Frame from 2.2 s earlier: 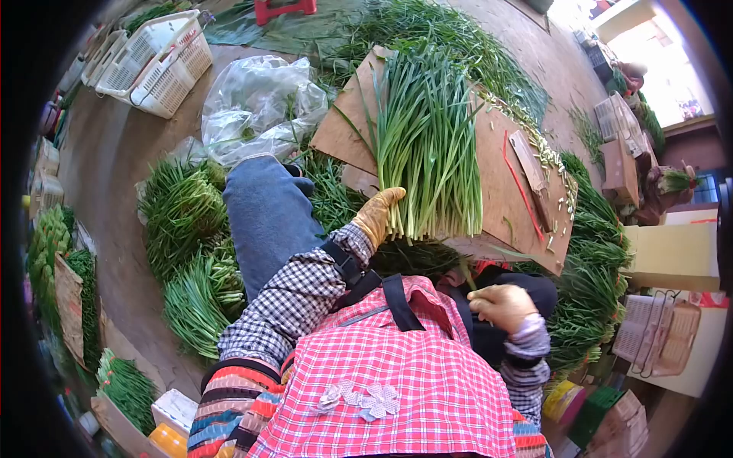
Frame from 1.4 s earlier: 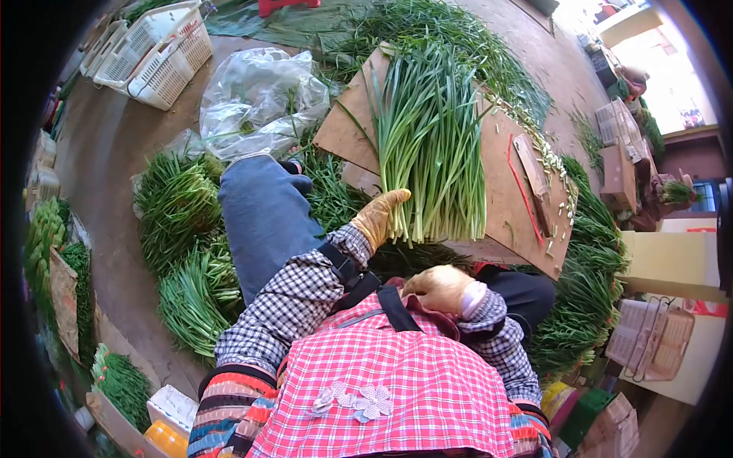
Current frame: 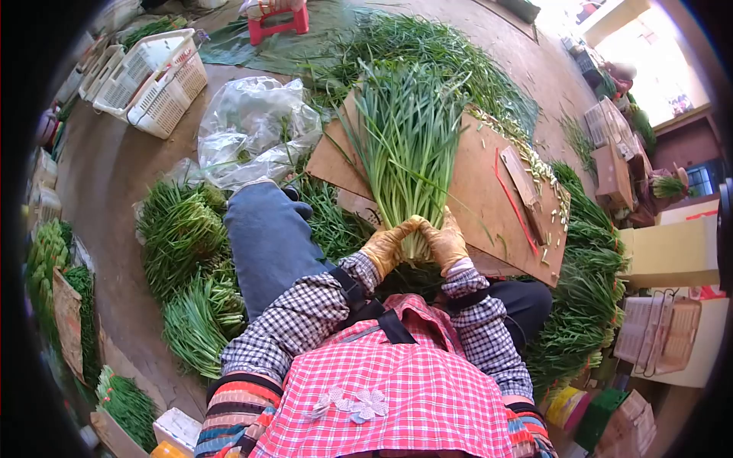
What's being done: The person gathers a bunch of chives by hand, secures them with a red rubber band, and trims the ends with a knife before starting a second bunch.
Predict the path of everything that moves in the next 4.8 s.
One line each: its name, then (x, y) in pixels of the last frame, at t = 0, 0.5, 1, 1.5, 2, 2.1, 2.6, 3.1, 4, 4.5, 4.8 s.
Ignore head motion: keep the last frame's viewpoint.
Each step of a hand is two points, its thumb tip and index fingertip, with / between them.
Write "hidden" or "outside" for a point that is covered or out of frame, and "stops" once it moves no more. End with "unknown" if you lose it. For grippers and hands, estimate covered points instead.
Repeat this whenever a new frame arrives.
bunch of trimmed chives: (409, 158) (396, 138) (395, 163) (395, 168) (394, 168) (397, 169) (502, 87) (412, 162) (410, 160) (410, 160) (429, 154)
red tie band: (512, 204) (512, 204) (512, 204) (512, 204) (512, 204) (512, 204) (512, 204) (512, 204) (514, 198) (509, 196) (600, 235)
left hand: (414, 222)/(417, 219) (425, 218)/(439, 220) (416, 224)/(434, 230) (378, 211)/(405, 222) (404, 216)/(406, 223) (411, 222)/(408, 214) (428, 174)/(429, 163) (420, 204)/(442, 218) (410, 211)/(441, 210) (406, 212)/(433, 216) (432, 214)/(435, 201)
right hand: (418, 218)/(440, 201) (437, 219)/(451, 186) (442, 212)/(425, 217) (439, 206)/(428, 214) (411, 227)/(408, 214) (412, 233)/(415, 213) (426, 186)/(437, 166) (428, 208)/(432, 212) (484, 180)/(507, 172) (450, 189)/(438, 189) (431, 207)/(445, 174)

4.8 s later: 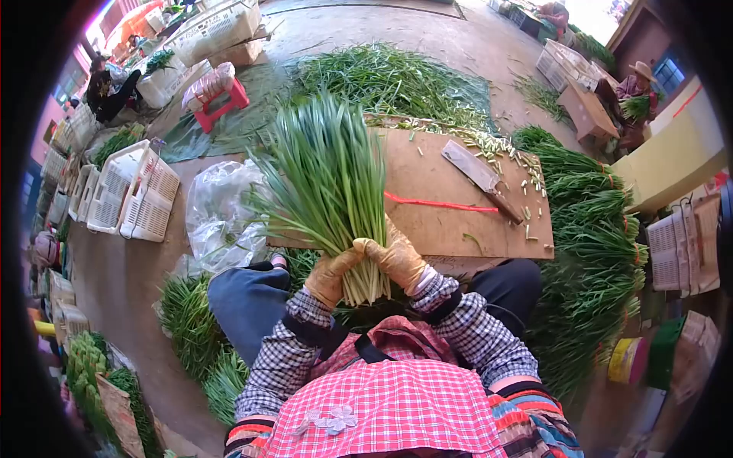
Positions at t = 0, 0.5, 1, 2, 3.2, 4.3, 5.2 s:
bunch of trimmed chives: (340, 197) (441, 179) (437, 184) (442, 192) (439, 181) stops
left hand: (356, 251)/(363, 235) (446, 229)/(441, 225) (432, 242)/(417, 218) (431, 223)/(417, 220) (488, 211)/(491, 199) (468, 235)/(468, 229) (470, 221)/(466, 224)
right hand: (359, 243)/(368, 205) (438, 223)/(452, 204) (432, 216)/(436, 196) (476, 236)/(479, 241) (462, 235)/(464, 236) (460, 263)/(468, 261) (455, 265)/(457, 264)

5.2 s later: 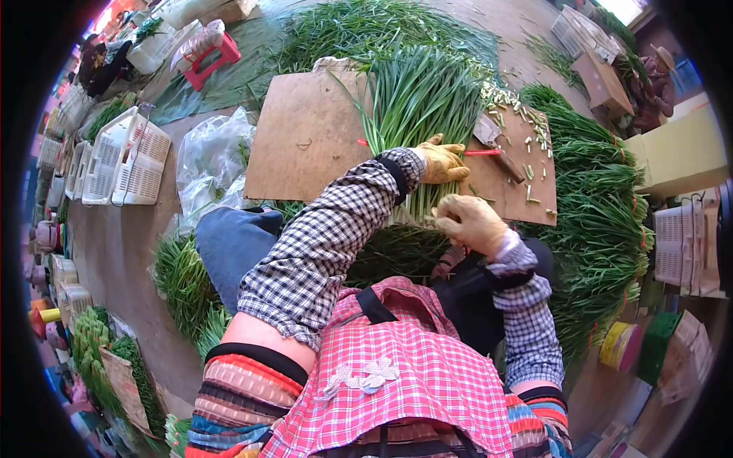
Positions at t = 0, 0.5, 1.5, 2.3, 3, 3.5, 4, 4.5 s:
bunch of trimmed chives: (424, 128) (423, 135) (418, 132) (424, 129) (422, 135) (418, 135) (427, 129) (363, 129)
left hand: (463, 174)/(460, 178) (399, 103)/(408, 104) (393, 174)/(388, 175) (416, 172)/(415, 154) (414, 170)/(411, 153) (380, 160)/(370, 158) (426, 160)/(422, 131) (224, 196)/(211, 175)
right hand: (439, 222)/(443, 221) (453, 288)/(455, 253) (416, 236)/(427, 213) (412, 217)/(420, 207) (379, 289)/(383, 281) (377, 250)/(383, 246) (367, 266)/(369, 255) (361, 271)/(360, 263)

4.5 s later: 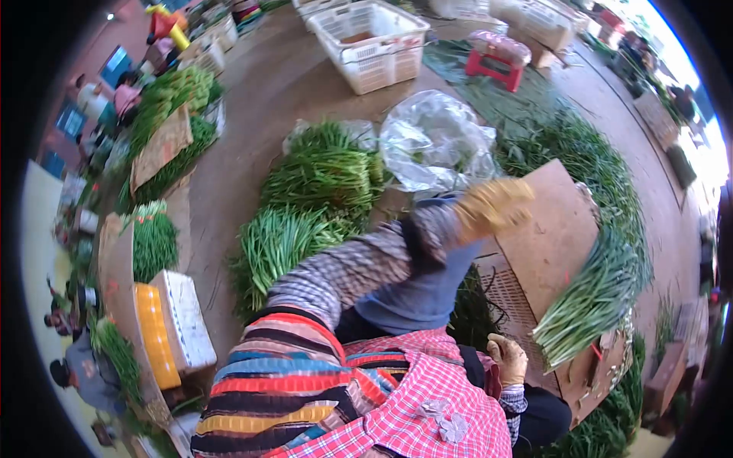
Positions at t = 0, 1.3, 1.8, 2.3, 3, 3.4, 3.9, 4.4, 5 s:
bunch of untrimmed chives: (281, 243) (274, 259) (274, 263) (268, 257) (273, 254) (282, 239) (290, 236) stops
left hand: (525, 218)/(531, 195) (293, 293)/(253, 279) (280, 295)/(244, 283) (266, 287)/(241, 270) (279, 289)/(249, 271) (305, 273)/(269, 255) (281, 268)/(273, 262) (301, 269)/(295, 257) (290, 278)/(283, 267)
right hand: (491, 343)/(494, 337) (483, 336)/(481, 333) (498, 314)/(500, 307) (319, 252)/(316, 240) (294, 272)/(304, 267) (285, 262)/(308, 261) (309, 260)/(314, 262) (301, 261)/(306, 262) (303, 257)/(305, 255)

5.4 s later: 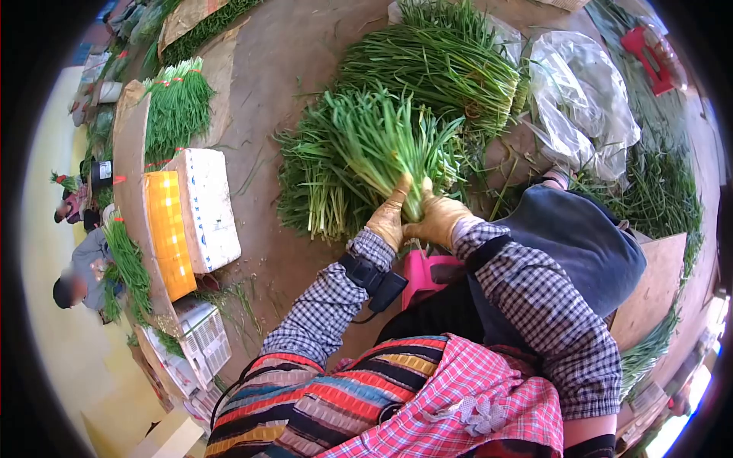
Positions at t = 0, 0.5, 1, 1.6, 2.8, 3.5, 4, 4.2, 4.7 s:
left hand: (403, 178)/(415, 180) (376, 182)/(392, 186) (390, 181)/(407, 188) (382, 183)/(424, 188) (373, 175)/(380, 187) (429, 234)/(435, 224) (407, 235)/(404, 230) (418, 231)/(411, 229) (415, 241)/(421, 206)
right hand: (405, 234)/(434, 189) (411, 209)/(419, 205) (404, 183)/(401, 204) (406, 212)/(415, 204) (413, 215)/(419, 196) (416, 227)/(407, 204) (415, 213)/(418, 200) (411, 211)/(421, 196) (429, 224)/(417, 212)

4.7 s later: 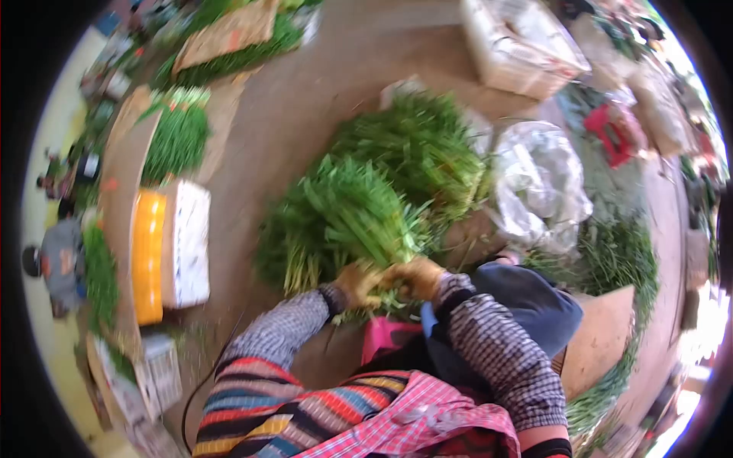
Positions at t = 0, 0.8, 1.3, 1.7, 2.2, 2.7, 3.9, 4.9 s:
bunch of untrimmed chives: (366, 223) (404, 184) (506, 215) (567, 276) (643, 350) (669, 384) (677, 394) (667, 358)
left hand: (380, 304)/(388, 276) (376, 301)/(391, 266) (444, 339)/(467, 273) (555, 278)/(579, 269) (613, 390)/(631, 358) (620, 413)/(655, 379) unknown
right hand: (395, 291)/(385, 280) (463, 287)/(431, 264) (530, 338)/(514, 292) (518, 403)/(548, 346) (593, 411)/(614, 372) (619, 404)/(645, 374) (646, 397)/(663, 388) (608, 426)/(620, 414)

